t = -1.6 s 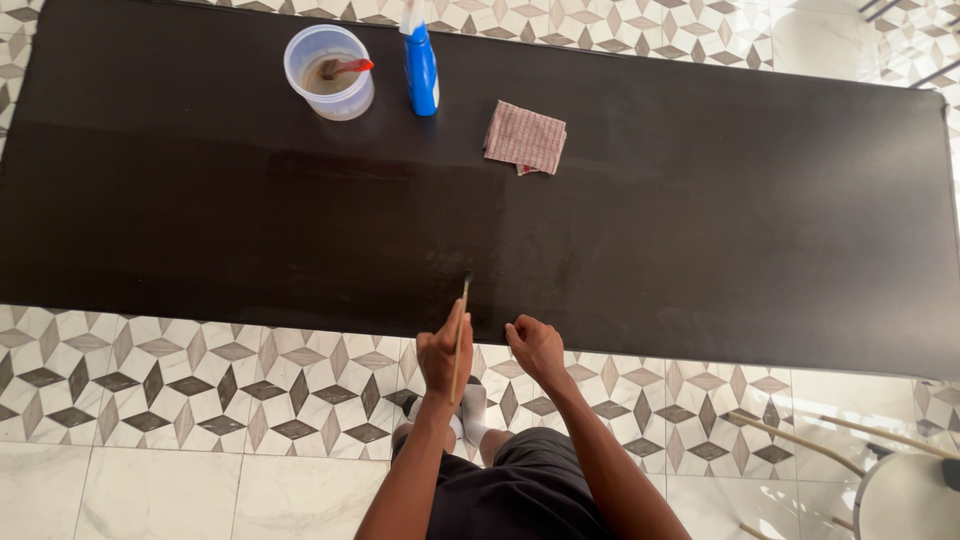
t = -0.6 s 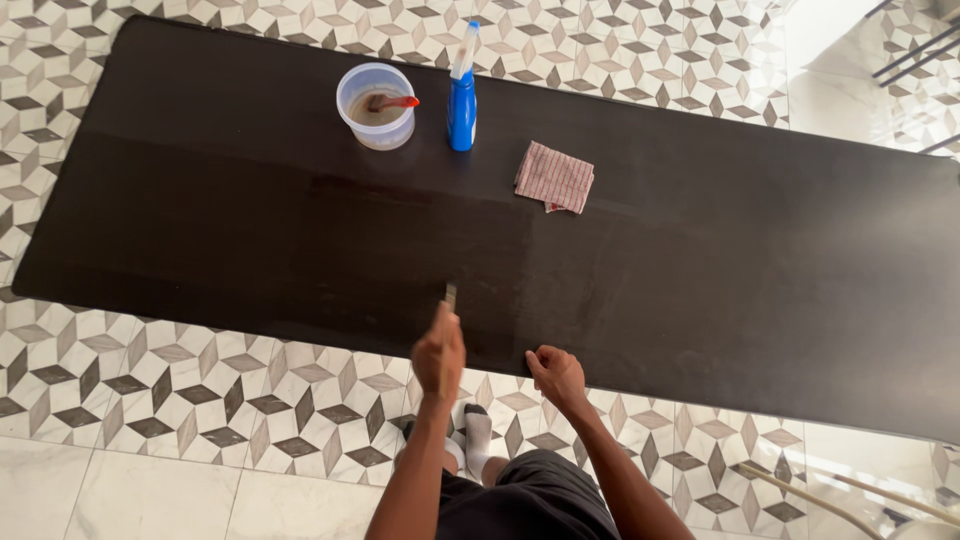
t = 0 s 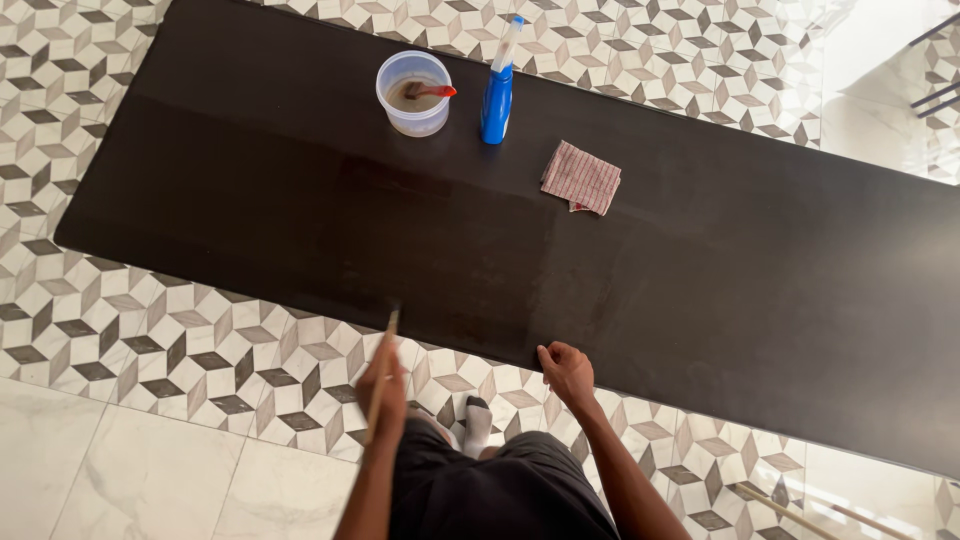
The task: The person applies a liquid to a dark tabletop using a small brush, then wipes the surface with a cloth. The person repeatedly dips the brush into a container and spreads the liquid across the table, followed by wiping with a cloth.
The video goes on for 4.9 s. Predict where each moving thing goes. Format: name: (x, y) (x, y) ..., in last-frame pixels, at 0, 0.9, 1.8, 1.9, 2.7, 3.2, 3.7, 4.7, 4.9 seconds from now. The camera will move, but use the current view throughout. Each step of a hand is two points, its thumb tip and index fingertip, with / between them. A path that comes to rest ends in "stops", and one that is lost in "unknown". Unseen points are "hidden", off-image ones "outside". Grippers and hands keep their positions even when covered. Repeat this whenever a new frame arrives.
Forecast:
long wooden-handled paintbrush: (381, 375) (386, 307) (465, 101) (461, 103) (444, 92) (442, 95) (447, 109) (475, 315) (479, 344)
left hand: (393, 350)/(389, 337) (401, 284)/(395, 265) (397, 155)/(398, 108) (399, 158)/(403, 109) (397, 162)/(407, 116) (397, 161)/(406, 115) (396, 162)/(407, 116) (314, 289)/(322, 270) (315, 326)/(324, 309)
right hand: (540, 346)/(544, 368) (417, 308)/(423, 268) (433, 101)/(439, 98) (435, 104)/(440, 101) (422, 95)/(427, 91) (422, 97)/(425, 94) (426, 108)/(431, 108) (454, 288)/(459, 291) (454, 314)/(457, 314)

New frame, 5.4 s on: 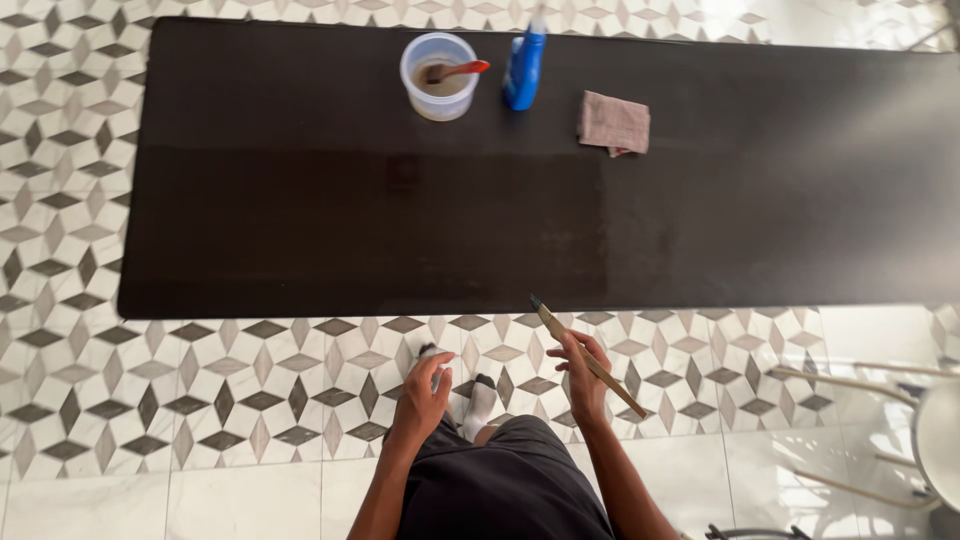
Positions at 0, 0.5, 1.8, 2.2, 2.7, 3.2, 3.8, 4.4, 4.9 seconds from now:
long wooden-handled paintbrush: (590, 359) (646, 379) (623, 360) (614, 367) (610, 367) (617, 362) (586, 370) (571, 374) (593, 370)
left hand: (450, 370)/(452, 354) (512, 359)/(516, 338) (501, 367)/(503, 316) (502, 367)/(505, 315) (503, 366)/(506, 315) (502, 366)/(505, 314) (498, 362)/(503, 312) (488, 364)/(484, 311) (480, 361)/(482, 312)
right hand: (567, 337)/(562, 332) (631, 355)/(632, 347) (608, 341)/(609, 336) (603, 344)/(602, 339) (600, 341)/(600, 336) (606, 340)/(607, 336) (572, 343)/(576, 335) (564, 345)/(567, 337) (586, 337)/(586, 335)

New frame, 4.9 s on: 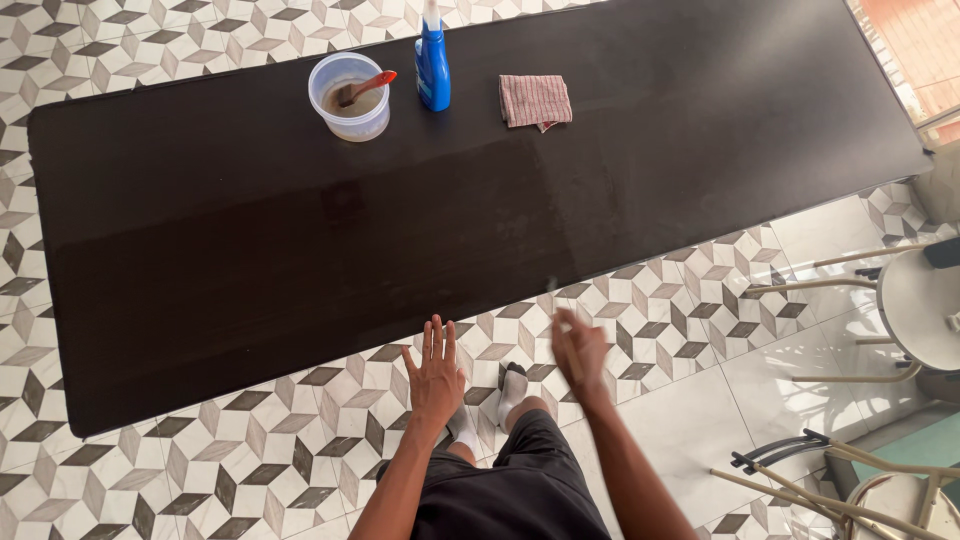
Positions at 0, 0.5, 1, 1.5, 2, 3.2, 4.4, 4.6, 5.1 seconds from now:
long wooden-handled paintbrush: (570, 347) (605, 318) (539, 343) (494, 370) (520, 362) (479, 364) (428, 382) (421, 384) (477, 353)
left hand: (461, 371)/(448, 322) (459, 374)/(448, 325) (459, 373)/(445, 324) (456, 375)/(438, 327) (457, 373)/(438, 329) (415, 371)/(402, 354) (374, 369)/(374, 360) (378, 368)/(378, 359) (385, 372)/(387, 363)
right hand: (554, 317)/(555, 314) (588, 303)/(587, 302) (520, 331)/(516, 326) (480, 356)/(481, 340) (503, 345)/(502, 330) (464, 345)/(462, 331) (415, 362)/(412, 351) (406, 368)/(402, 355) (465, 334)/(464, 308)

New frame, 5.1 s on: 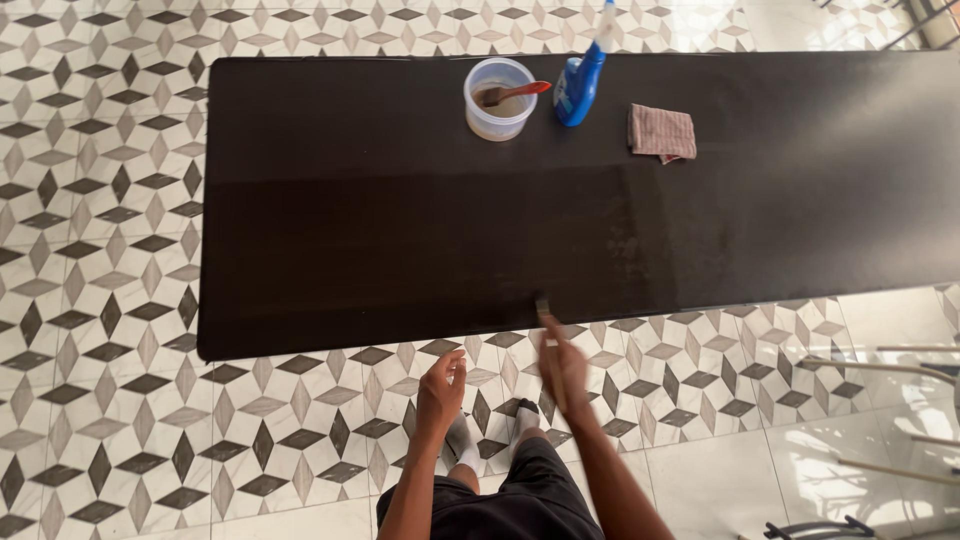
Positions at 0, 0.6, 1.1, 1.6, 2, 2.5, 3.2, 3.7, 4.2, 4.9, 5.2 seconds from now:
long wooden-handled paintbrush: (552, 360) (666, 350) (632, 360) (594, 345) (671, 343) (735, 317) (747, 179) (701, 158) (711, 152) (711, 167) (713, 177)
left hand: (463, 361)/(462, 353) (500, 364)/(504, 355) (529, 350)/(533, 343) (531, 350)/(537, 343) (536, 346)/(540, 342) (608, 325)/(609, 320) (613, 286)/(610, 280) (623, 273)/(618, 267) (641, 272)/(636, 264) (648, 276)/(640, 268) (652, 276)/(645, 268)
right hand: (543, 340)/(546, 315) (649, 330)/(649, 318) (617, 342)/(609, 330) (578, 328)/(572, 314) (653, 326)/(649, 314) (711, 303)/(705, 299) (730, 172)/(718, 177) (685, 156)/(676, 161) (696, 149)/(687, 156) (696, 166)/(686, 171) (699, 176)/(688, 181)

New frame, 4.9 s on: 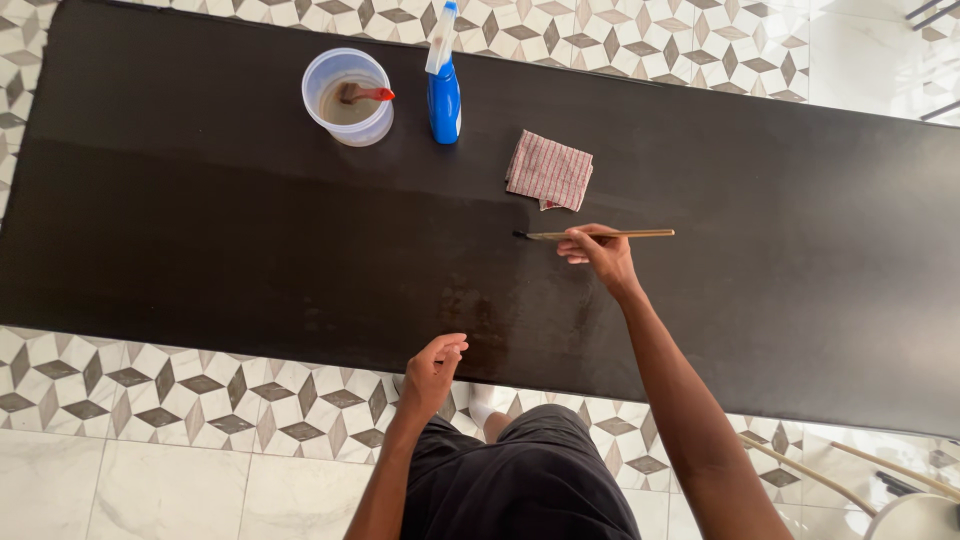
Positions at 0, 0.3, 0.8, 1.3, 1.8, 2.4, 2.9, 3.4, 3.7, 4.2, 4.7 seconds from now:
long wooden-handled paintbrush: (594, 234) (593, 246) (590, 276) (587, 302) (581, 330) (573, 368) (573, 367) (589, 251) (575, 230) (469, 227) (415, 192)
left hand: (455, 348)/(461, 334) (460, 349)/(466, 335) (467, 347)/(473, 334) (470, 352)/(476, 338) (470, 356)/(477, 342) (473, 361)/(479, 348) (471, 364)/(478, 352) (461, 369)/(470, 355) (447, 371)/(453, 357) (407, 367)/(414, 354) (347, 324)/(359, 314)
right hand: (574, 229)/(568, 230) (573, 242)/(567, 243) (571, 273)/(564, 271) (568, 298)/(561, 296) (564, 327)/(555, 324) (554, 366)/(547, 363) (554, 364)/(548, 360) (566, 245)/(563, 245) (558, 222)/(554, 219) (449, 219)/(448, 218) (393, 189)/(395, 186)

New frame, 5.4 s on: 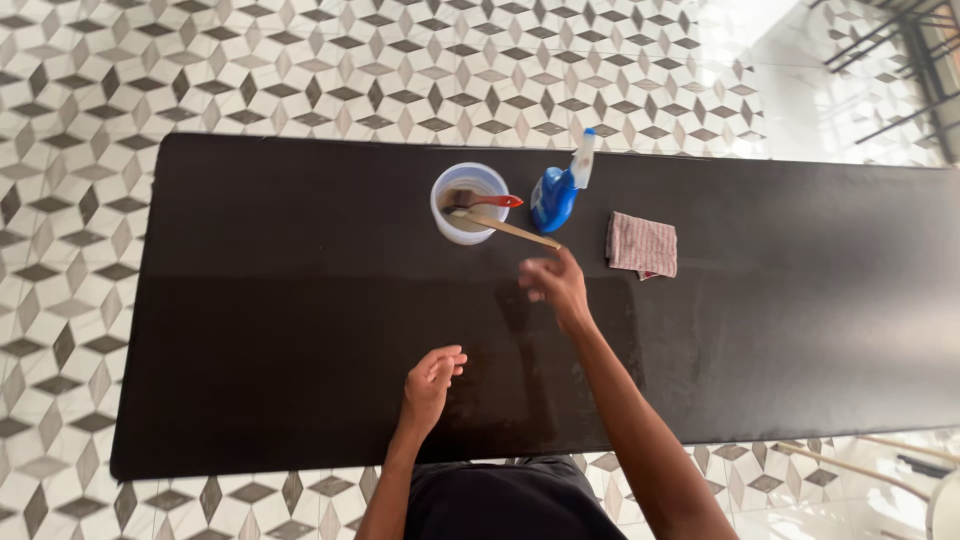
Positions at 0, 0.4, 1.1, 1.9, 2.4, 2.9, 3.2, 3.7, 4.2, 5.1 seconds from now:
pink striped cloth: (642, 246) (642, 246) (642, 246) (642, 246) (623, 229) (668, 244) (695, 291) (669, 402) (631, 458) (432, 334)
left hand: (450, 358)/(459, 349) (480, 364)/(489, 358) (556, 335)/(556, 329) (631, 245)/(614, 227) (602, 247)/(573, 228) (656, 237)/(646, 232) (680, 274)/(673, 270) (673, 376)/(660, 365) (626, 477)/(603, 442) (418, 346)/(425, 322)
right hand: (530, 266)/(543, 243) (588, 373)/(582, 365) (702, 415)/(686, 408) (711, 435)/(691, 427) (712, 431)/(694, 423) (716, 421)/(696, 414) (720, 398)/(699, 392) (701, 373)/(692, 330) (628, 452)/(620, 439) (472, 349)/(432, 318)

